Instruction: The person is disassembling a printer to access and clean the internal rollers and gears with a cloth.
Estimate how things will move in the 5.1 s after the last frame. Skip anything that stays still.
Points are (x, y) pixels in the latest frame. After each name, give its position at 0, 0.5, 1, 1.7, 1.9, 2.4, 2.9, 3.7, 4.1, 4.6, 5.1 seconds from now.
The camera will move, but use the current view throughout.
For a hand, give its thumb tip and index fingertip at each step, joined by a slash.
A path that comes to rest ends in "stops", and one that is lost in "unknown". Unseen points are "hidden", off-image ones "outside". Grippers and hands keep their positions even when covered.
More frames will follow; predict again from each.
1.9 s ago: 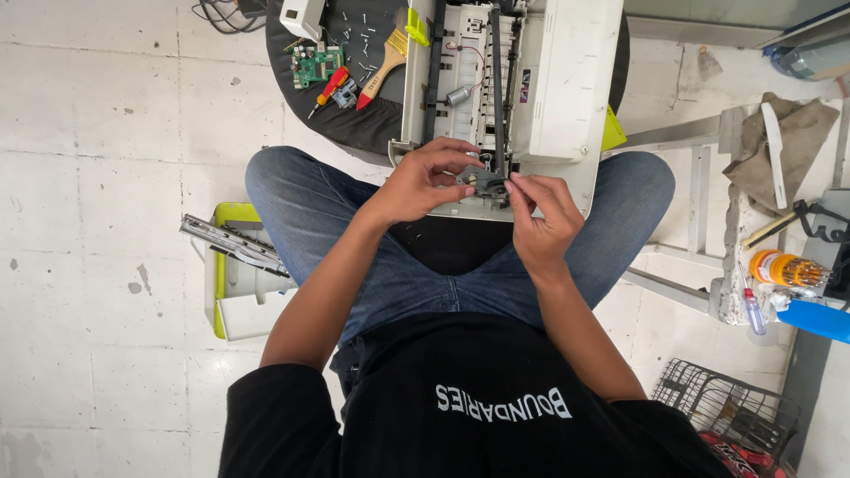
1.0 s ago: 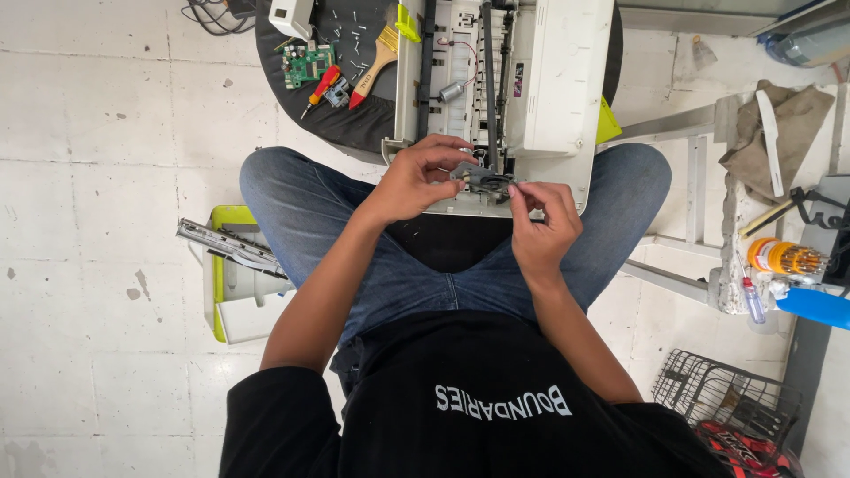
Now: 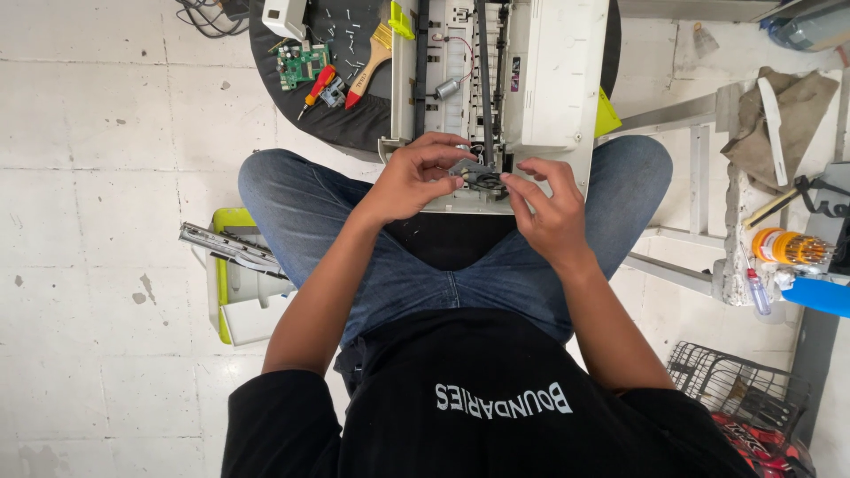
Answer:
left hand: (463, 183)/(472, 154) (464, 185)/(472, 154) (462, 183)/(471, 155) (483, 185)/(480, 144) (480, 183)/(482, 143) (475, 183)/(482, 148) stops

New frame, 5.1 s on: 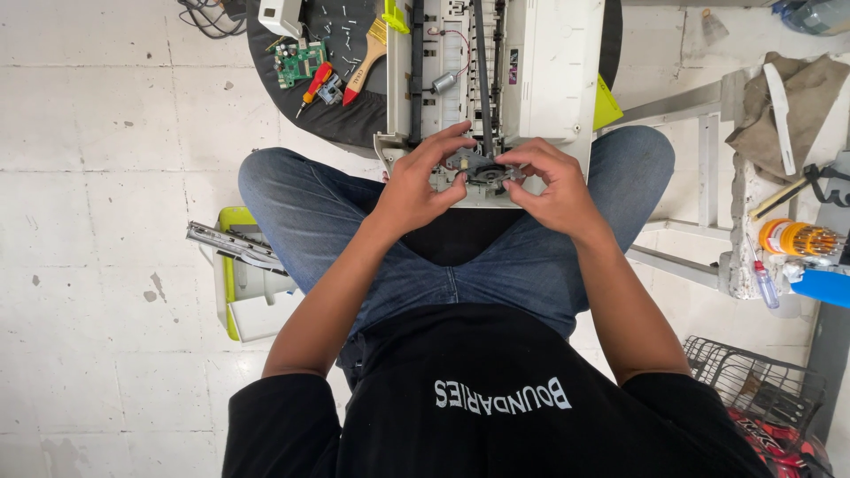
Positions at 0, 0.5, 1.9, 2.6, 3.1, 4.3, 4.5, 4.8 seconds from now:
left hand: (463, 174)/(474, 140) (463, 170)/(474, 141) (467, 171)/(460, 138) (471, 169)/(462, 129) (472, 167)/(466, 126) (466, 167)/(459, 129) (464, 169)/(462, 133) (464, 172)/(462, 136)
right hand: (502, 180)/(498, 158) (501, 173)/(499, 159) (474, 163)/(487, 157) (475, 161)/(492, 152) (477, 159)/(493, 150) (483, 171)/(498, 153) (485, 189)/(504, 165) (490, 194)/(501, 177)

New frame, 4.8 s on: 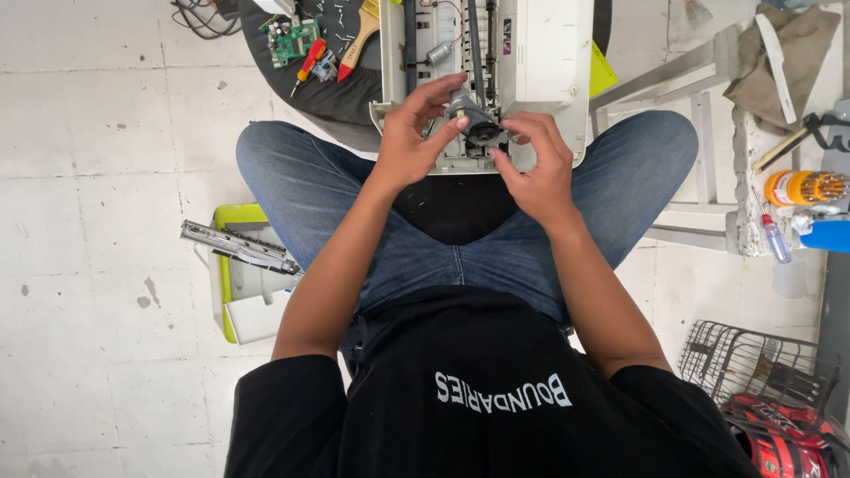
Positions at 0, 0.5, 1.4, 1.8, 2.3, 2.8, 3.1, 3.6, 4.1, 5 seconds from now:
gray metal bracket with black pulley and shaft: (479, 126) (480, 124) (502, 96) (496, 98) (502, 125) (500, 122) (509, 105) (507, 96) (502, 97) (496, 96)
small silver motor with pale pinion: (462, 104) (466, 99) (474, 67) (467, 76) (454, 94) (451, 127) (471, 137) (456, 138) (455, 138) (448, 137)
thin black rubber belt: (486, 133) (484, 130) (513, 101) (508, 103) (502, 135) (502, 132) (511, 113) (514, 119) (511, 112) (504, 98)
left hand: (465, 119)/(461, 81) (469, 119)/(465, 82) (484, 90)/(465, 46) (482, 98)/(460, 55) (468, 88)/(467, 66) (475, 131)/(484, 109) (503, 136)/(489, 136) (485, 130)/(492, 125) (489, 140)/(489, 123) (479, 128)/(483, 124)
right hand: (493, 145)/(503, 123) (493, 124)/(493, 117) (528, 92)/(530, 88) (525, 95)/(526, 92) (530, 107)/(532, 105) (527, 87)/(530, 83) (544, 74)/(546, 70) (539, 98)/(546, 88) (533, 101)/(536, 93) (527, 85)/(528, 76)

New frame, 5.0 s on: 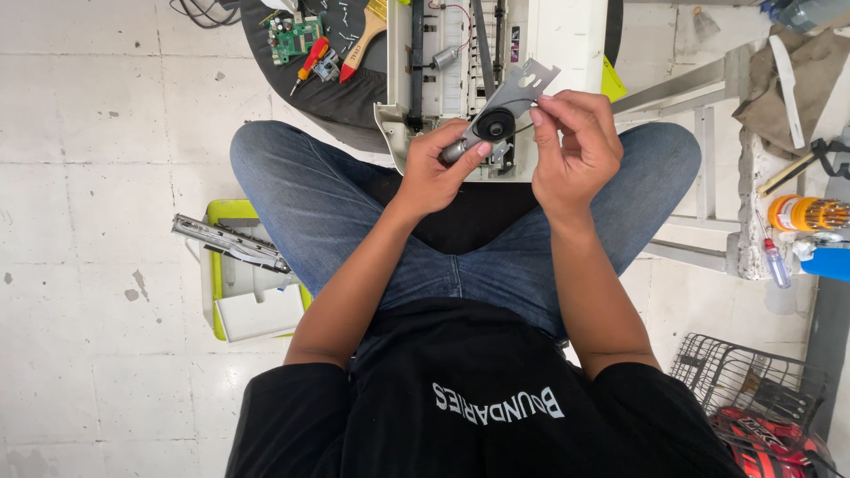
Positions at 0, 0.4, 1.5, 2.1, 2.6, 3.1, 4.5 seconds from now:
gray metal bracket with black pulley and shaft: (506, 112) (506, 114) (507, 137) (489, 150) (487, 153) (482, 158) (488, 154)
small silver motor with pale pinion: (454, 151) (454, 151) (449, 148) (440, 162) (442, 166) (447, 170) (472, 136)
thin black rubber belt: (515, 117) (521, 117) (520, 144) (508, 148) (501, 156) stops
left hand: (487, 143)/(491, 139) (477, 140)/(487, 142) (474, 138)/(483, 124) (471, 159)/(473, 142) (470, 160)/(473, 145) (463, 168)/(478, 139) (479, 166)/(471, 110)
right hand: (539, 104)/(542, 95) (546, 106)/(548, 99) (540, 115)/(541, 107) (528, 132)/(533, 126) (502, 136)/(518, 126) (493, 139)/(506, 132) (501, 136)/(516, 130)

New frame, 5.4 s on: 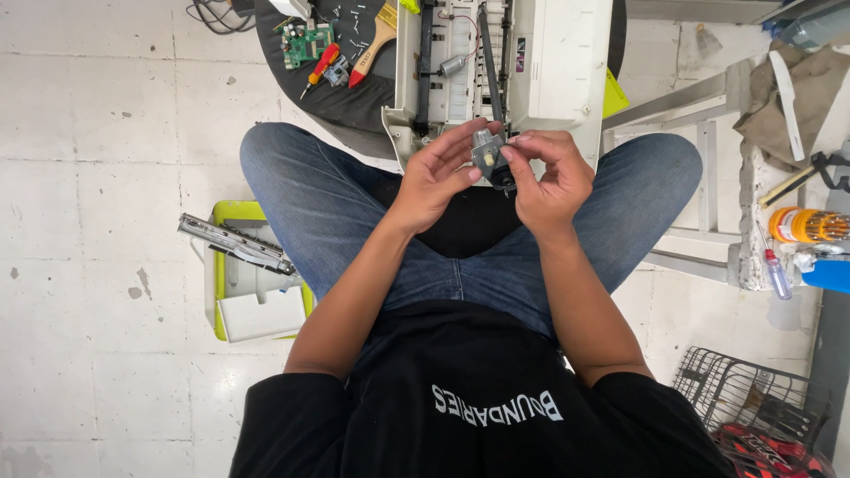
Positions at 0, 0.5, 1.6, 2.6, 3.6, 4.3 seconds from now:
gray metal bracket with black pulley and shaft: (495, 163) (493, 155) (505, 162) (509, 175) (501, 177) (482, 164)
small silver motor with pale pinion: (483, 142) (487, 140) (498, 140) (503, 141) (500, 136) (475, 127)
thin black rubber belt: (505, 166) (499, 161) (509, 169) (513, 176) (504, 174) (486, 161)
left hand: (483, 170)/(483, 118) (489, 170)/(485, 115) (492, 168)/(493, 118) (510, 184)/(506, 115) (507, 165)/(497, 107) (474, 144)/(474, 104)
right hand: (507, 141)/(523, 138) (496, 159)/(508, 153) (497, 152)/(510, 131) (516, 154)/(533, 140) (503, 161)/(521, 143) (495, 198)/(514, 156)

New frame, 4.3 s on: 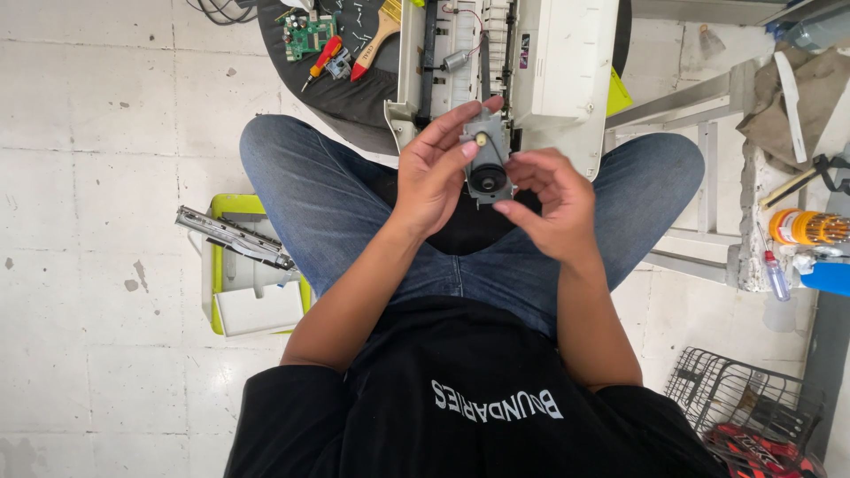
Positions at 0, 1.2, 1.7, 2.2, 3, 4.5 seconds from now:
gray metal bracket with black pulley and shaft: (486, 162) (497, 182) (523, 175) (520, 175) (517, 179) (513, 172)
small silver motor with pale pinion: (479, 125) (454, 163) (483, 157) (483, 156) (478, 160) (475, 155)
thin black rubber belt: (490, 159) (487, 183) (512, 176) (510, 175) (500, 180) (504, 172)
left hand: (478, 142)/(479, 102) (443, 165)/(457, 139) (477, 159)/(486, 139) (479, 156)/(482, 131) (474, 161)/(476, 124) (463, 153)/(474, 130)
right hand: (498, 196)/(518, 154) (540, 173)/(552, 159) (532, 184)/(547, 173) (498, 179)/(521, 158) (507, 187)/(513, 168) (504, 179)/(525, 149)

